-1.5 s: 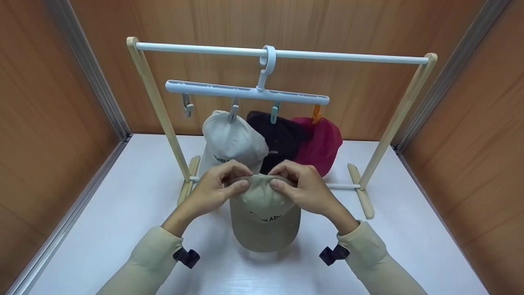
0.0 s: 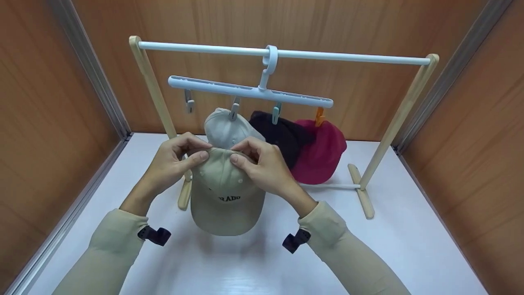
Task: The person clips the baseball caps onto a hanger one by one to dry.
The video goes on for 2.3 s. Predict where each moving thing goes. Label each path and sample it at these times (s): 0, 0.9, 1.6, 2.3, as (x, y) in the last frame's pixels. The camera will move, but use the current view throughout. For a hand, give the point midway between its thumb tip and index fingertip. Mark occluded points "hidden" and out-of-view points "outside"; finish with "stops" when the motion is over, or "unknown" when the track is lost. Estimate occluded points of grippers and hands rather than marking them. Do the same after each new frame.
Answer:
beige baseball cap: (227, 191) (211, 180) (226, 177) (224, 174)
left hand: (204, 151) (191, 134) (181, 112) (186, 95)
right hand: (227, 154) (213, 138) (214, 137) (213, 134)

